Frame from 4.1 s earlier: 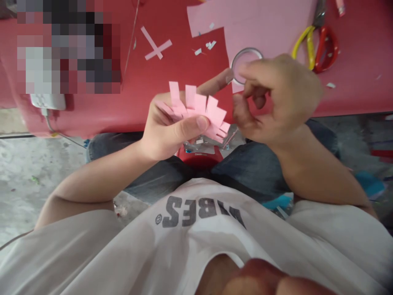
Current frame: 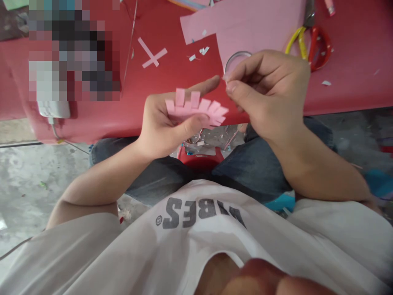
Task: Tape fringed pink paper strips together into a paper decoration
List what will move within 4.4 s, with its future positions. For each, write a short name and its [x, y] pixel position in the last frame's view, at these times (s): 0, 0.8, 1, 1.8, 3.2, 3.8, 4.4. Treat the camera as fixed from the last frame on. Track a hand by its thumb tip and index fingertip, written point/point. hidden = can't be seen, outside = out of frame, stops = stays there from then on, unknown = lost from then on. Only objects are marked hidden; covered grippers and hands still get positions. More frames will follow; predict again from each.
woven fringed pink paper piece: [195, 109] [193, 100] [193, 103] [196, 101] [194, 104] stops
left hand: [210, 120]/[208, 120] [205, 103]/[197, 115] [209, 110]/[203, 119] [207, 102]/[198, 118] [202, 106]/[206, 108] [203, 108]/[206, 111] [210, 113]/[211, 104]
right hand: [220, 85]/[229, 87] [221, 100]/[235, 88] [213, 101]/[229, 85] [230, 104]/[249, 64] [216, 108]/[217, 112] [216, 111]/[215, 114] [220, 118]/[216, 110]

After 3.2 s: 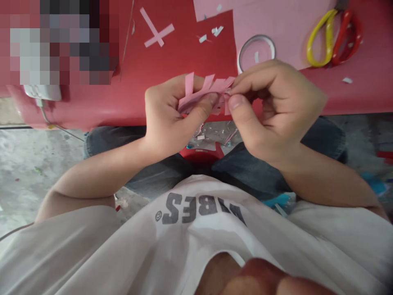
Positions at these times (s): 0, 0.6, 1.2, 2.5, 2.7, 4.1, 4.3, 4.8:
woven fringed pink paper piece: [206, 93] [205, 95] [207, 96] [209, 86] [207, 83] [202, 103] [209, 107] [218, 113]
left hand: [214, 96]/[219, 98] [215, 98]/[218, 101] [224, 105]/[226, 94] [222, 85]/[210, 104] [216, 83]/[209, 97] [206, 103]/[200, 94] [209, 105]/[197, 92] [220, 112]/[208, 99]
right hand: [234, 98]/[234, 103] [231, 103]/[230, 105] [233, 111]/[232, 102] [228, 89]/[233, 104] [234, 82]/[231, 97] [168, 73]/[166, 46] [165, 79]/[161, 41] [168, 72]/[167, 46]

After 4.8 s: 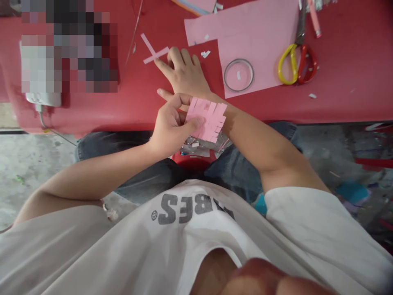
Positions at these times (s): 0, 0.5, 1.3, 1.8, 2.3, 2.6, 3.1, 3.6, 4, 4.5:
woven fringed pink paper piece: [206, 120] [195, 102] [194, 102] [192, 99] [205, 117] [210, 122] [217, 136] [212, 129] [210, 122] [208, 117]
narrow pink paper strip: [149, 47] hidden hidden hidden [222, 92] [226, 85] [212, 118] [210, 116] [212, 115] [208, 113]
left hand: [207, 119]/[197, 108] [192, 105]/[185, 89] [193, 113]/[183, 87] [195, 122]/[179, 76] [201, 128]/[196, 107] [204, 133]/[206, 125] [211, 145]/[210, 142] [201, 134]/[194, 138] [199, 129]/[192, 134] [199, 121]/[196, 127]
right hand: [164, 85]/[163, 64] [179, 123]/[175, 108] [198, 135]/[195, 135] [198, 135]/[196, 132] [239, 87]/[241, 80] [250, 85]/[256, 73] [225, 106]/[227, 96] [220, 110]/[226, 99] [219, 110]/[225, 100] [225, 108]/[221, 100]

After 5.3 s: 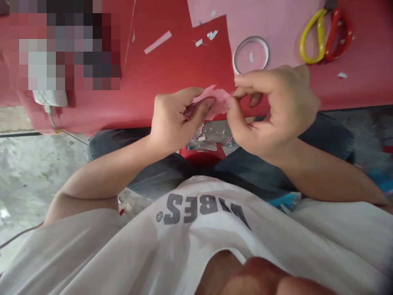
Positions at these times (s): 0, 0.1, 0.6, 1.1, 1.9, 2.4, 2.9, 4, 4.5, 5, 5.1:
woven fringed pink paper piece: [211, 101] [210, 101] [210, 105] [211, 106] [211, 108] [213, 108] [212, 108] [218, 121] [218, 124] [216, 120] [216, 120]
narrow pink paper strip: [213, 94] [213, 95] [212, 92] [215, 89] [211, 91] [225, 73] [214, 88] [216, 101] [215, 102] [215, 96] [215, 97]
left hand: [214, 98]/[201, 115] [213, 98]/[204, 112] [220, 95]/[206, 112] [221, 96]/[192, 119] [222, 110]/[193, 121] [226, 113]/[200, 119] [226, 111]/[195, 117] [219, 135]/[195, 127] [225, 137]/[198, 129] [226, 130]/[186, 122] [224, 133]/[182, 121]
right hand: [230, 103]/[230, 84] [231, 103]/[230, 84] [235, 104]/[225, 77] [237, 102]/[233, 78] [240, 100]/[233, 80] [245, 96]/[242, 77] [237, 103]/[235, 85] [242, 100]/[227, 85] [241, 99]/[228, 83] [242, 105]/[221, 90] [241, 107]/[223, 89]

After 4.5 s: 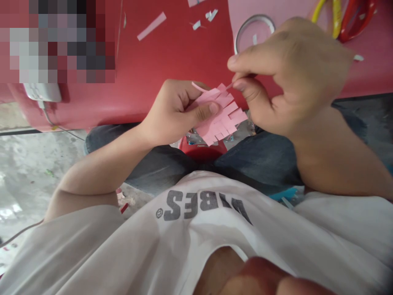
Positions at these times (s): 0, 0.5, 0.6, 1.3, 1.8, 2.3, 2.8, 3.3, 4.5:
woven fringed pink paper piece: [217, 115] [215, 111] [215, 111] [213, 100] [216, 111] [215, 119] [216, 121] [215, 121] [210, 109]
narrow pink paper strip: [213, 90] [214, 83] [214, 85] [228, 74] [221, 79] [220, 91] [223, 92] [224, 93] [213, 86]
left hand: [225, 129]/[196, 122] [226, 122]/[183, 115] [224, 125]/[178, 113] [224, 101]/[208, 103] [229, 106]/[202, 116] [229, 112]/[213, 119] [228, 113]/[210, 122] [227, 124]/[216, 119] [226, 106]/[182, 118]
right hand: [243, 86]/[228, 67] [244, 93]/[220, 76] [243, 95]/[222, 75] [250, 93]/[244, 88] [242, 99]/[238, 80] [244, 90]/[229, 84] [238, 90]/[226, 87] [237, 95]/[231, 91] [241, 91]/[239, 96]

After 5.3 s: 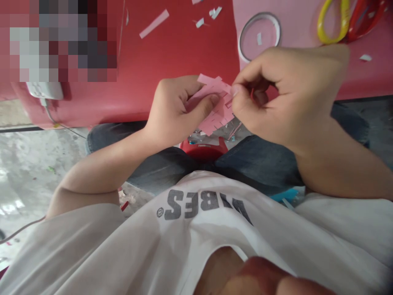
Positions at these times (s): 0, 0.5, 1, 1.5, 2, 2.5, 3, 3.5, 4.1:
woven fringed pink paper piece: [212, 107] [214, 108] [217, 114] [218, 115] [217, 115] [217, 117] [218, 119] [216, 117] [212, 111]
narrow pink paper strip: [216, 84] [214, 89] [214, 93] [213, 94] [213, 94] [213, 94] [213, 95] [212, 90] [214, 85]
left hand: [225, 100]/[183, 116] [229, 112]/[218, 105] [230, 118]/[219, 104] [228, 111]/[215, 106] [223, 122]/[215, 108] [224, 126]/[212, 109] [226, 129]/[215, 114] [233, 114]/[212, 112] [231, 120]/[207, 108]
right hand: [244, 87]/[238, 92] [238, 94]/[239, 90] [242, 87]/[237, 83] [242, 89]/[236, 84] [240, 88]/[234, 85] [239, 95]/[231, 82] [237, 96]/[229, 86] [238, 97]/[228, 87] [237, 98]/[229, 94]

